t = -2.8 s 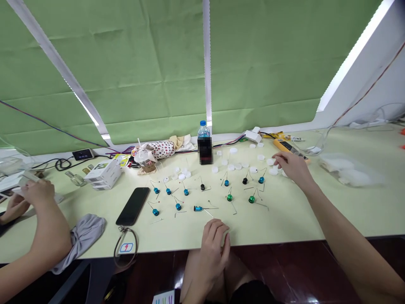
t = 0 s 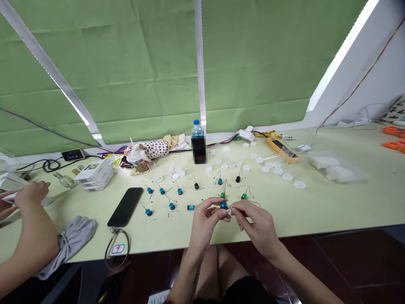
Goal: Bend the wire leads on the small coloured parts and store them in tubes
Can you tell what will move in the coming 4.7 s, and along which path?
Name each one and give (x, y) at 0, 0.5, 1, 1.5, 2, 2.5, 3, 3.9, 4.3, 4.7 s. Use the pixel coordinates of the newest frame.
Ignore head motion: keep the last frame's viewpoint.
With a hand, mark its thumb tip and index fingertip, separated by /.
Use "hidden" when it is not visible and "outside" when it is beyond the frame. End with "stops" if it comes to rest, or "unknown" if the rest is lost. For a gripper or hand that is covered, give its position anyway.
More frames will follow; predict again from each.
small blue part with wire leads: (223, 205) (225, 207) (225, 215) (228, 225) (223, 212) (222, 212) (221, 210) (220, 220) stops
left hand: (227, 209)/(226, 201) (231, 213)/(225, 206) (226, 212)/(225, 214) (229, 220)/(233, 224) (222, 211)/(222, 208) (223, 212)/(224, 209) (225, 213)/(227, 209) (228, 217)/(230, 223) (228, 217)/(229, 224) (230, 216)/(230, 221)
right hand: (236, 212)/(231, 213) (236, 212)/(231, 213) (241, 218)/(230, 215) (241, 231)/(235, 231) (247, 212)/(237, 201) (242, 211)/(234, 211) (239, 214)/(233, 213) (240, 215)/(234, 216) (241, 217)/(238, 225) (245, 213)/(235, 216)

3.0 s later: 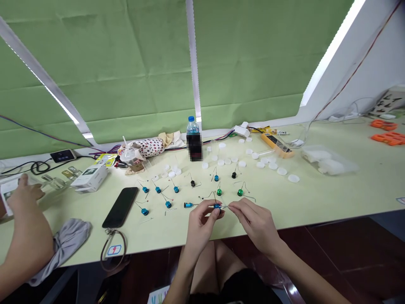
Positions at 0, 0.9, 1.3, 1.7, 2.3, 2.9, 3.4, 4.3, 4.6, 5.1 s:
small blue part with wire leads: (217, 207) (217, 217) (215, 216) (216, 215) (223, 223) (229, 216) (230, 216) (235, 205) (239, 206) (240, 203)
left hand: (221, 210)/(222, 206) (224, 213)/(226, 220) (224, 214)/(226, 220) (226, 212)/(226, 217) (227, 213)/(229, 220) (233, 206)/(234, 212) (235, 207)/(236, 212) (244, 208)/(243, 210) (248, 212)/(246, 208) (250, 207)/(248, 206)
right hand: (235, 210)/(228, 210) (236, 211)/(230, 213) (237, 213)/(234, 221) (240, 209)/(231, 212) (244, 217)/(234, 216) (249, 212)/(239, 203) (252, 207)/(241, 202) (254, 205)/(246, 208) (258, 206)/(249, 205) (260, 205)/(250, 204)

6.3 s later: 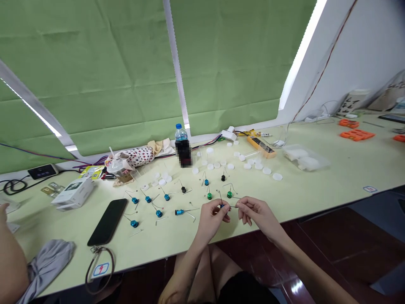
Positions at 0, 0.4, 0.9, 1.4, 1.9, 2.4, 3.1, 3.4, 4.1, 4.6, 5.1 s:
small blue part with wire leads: (221, 207) (223, 207) (235, 204) (251, 203) (233, 186) (227, 180) (214, 175) (212, 176) (211, 176) (215, 179) (218, 182)
left hand: (230, 206)/(230, 211) (230, 204)/(230, 208) (245, 203)/(248, 206) (263, 207)/(267, 206) (235, 178)/(242, 177) (226, 173)/(236, 172) (212, 169)/(222, 169) (210, 169)/(219, 169) (210, 170)/(219, 170) (213, 172)/(223, 173) (217, 175)/(227, 176)
right hand: (241, 204)/(236, 208) (246, 201)/(242, 206) (250, 199)/(245, 206) (262, 199)/(254, 197) (247, 174)/(241, 174) (239, 177)/(236, 170) (233, 174)/(229, 174) (226, 174)/(220, 174) (230, 168)/(228, 170) (247, 175)/(247, 177) (246, 173)/(245, 174)

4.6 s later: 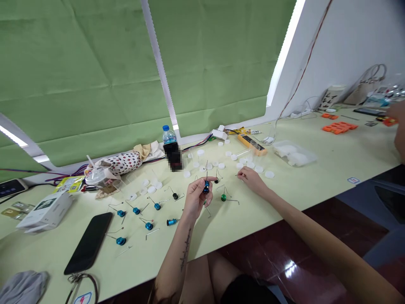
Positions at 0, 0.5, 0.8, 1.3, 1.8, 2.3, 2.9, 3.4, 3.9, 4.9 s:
small blue part with wire leads: (206, 187) (211, 190) (217, 192) (222, 196) (219, 193) (225, 198) (232, 198) (233, 198) (230, 196) (230, 195)
left hand: (204, 180)/(215, 180) (209, 183)/(220, 183) (216, 186)/(227, 184) (221, 188)/(231, 194) (217, 190)/(220, 189) (225, 196)/(226, 194) (234, 201)/(235, 197) (234, 201)/(234, 198) (231, 199)/(231, 196) (230, 198)/(229, 196)
right hand: (240, 176)/(240, 178) (239, 174)/(238, 175) (239, 172)/(238, 174) (238, 169)/(236, 172) (247, 182)/(241, 182) (247, 184)/(242, 183) (240, 193)/(239, 209) (241, 193)/(237, 200) (237, 198)/(235, 194) (237, 198)/(235, 192)

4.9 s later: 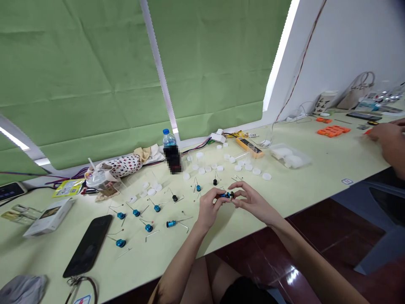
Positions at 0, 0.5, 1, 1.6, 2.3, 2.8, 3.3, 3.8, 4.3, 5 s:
small blue part with wire leads: (228, 195) (229, 197) (228, 195) (227, 196) (230, 199) (225, 194) (223, 194) (234, 193) (229, 177) (230, 179)
left hand: (227, 198)/(227, 196) (229, 200)/(229, 198) (228, 199)/(228, 197) (228, 198)/(228, 197) (231, 201)/(230, 200) (225, 196)/(223, 195) (228, 197)/(225, 192) (232, 202)/(235, 194) (224, 198)/(226, 194) (224, 198)/(221, 183)
right hand: (234, 198)/(232, 192) (236, 191)/(232, 197) (234, 197)/(231, 191) (234, 198)/(231, 193) (237, 193)/(232, 200) (247, 184)/(242, 183) (228, 172)/(228, 172) (234, 193)/(231, 192) (229, 176)/(228, 176) (224, 191)/(224, 193)

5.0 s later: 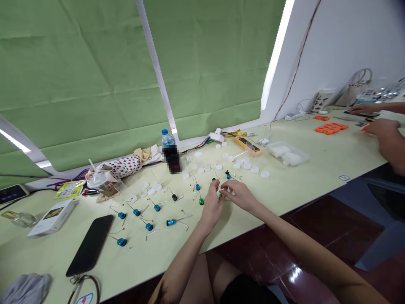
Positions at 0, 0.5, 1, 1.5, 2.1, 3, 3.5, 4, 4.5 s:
left hand: (224, 196)/(220, 182) (227, 198)/(226, 195) (223, 190)/(224, 191) (224, 193)/(227, 192) (222, 192)/(221, 192) stops
right hand: (223, 190)/(223, 192) (238, 181)/(234, 183) (237, 201)/(237, 204) (239, 195)/(237, 204) (228, 191)/(224, 203) (227, 197)/(226, 196) (229, 192)/(222, 199) (226, 198)/(225, 194) (229, 194)/(223, 199)

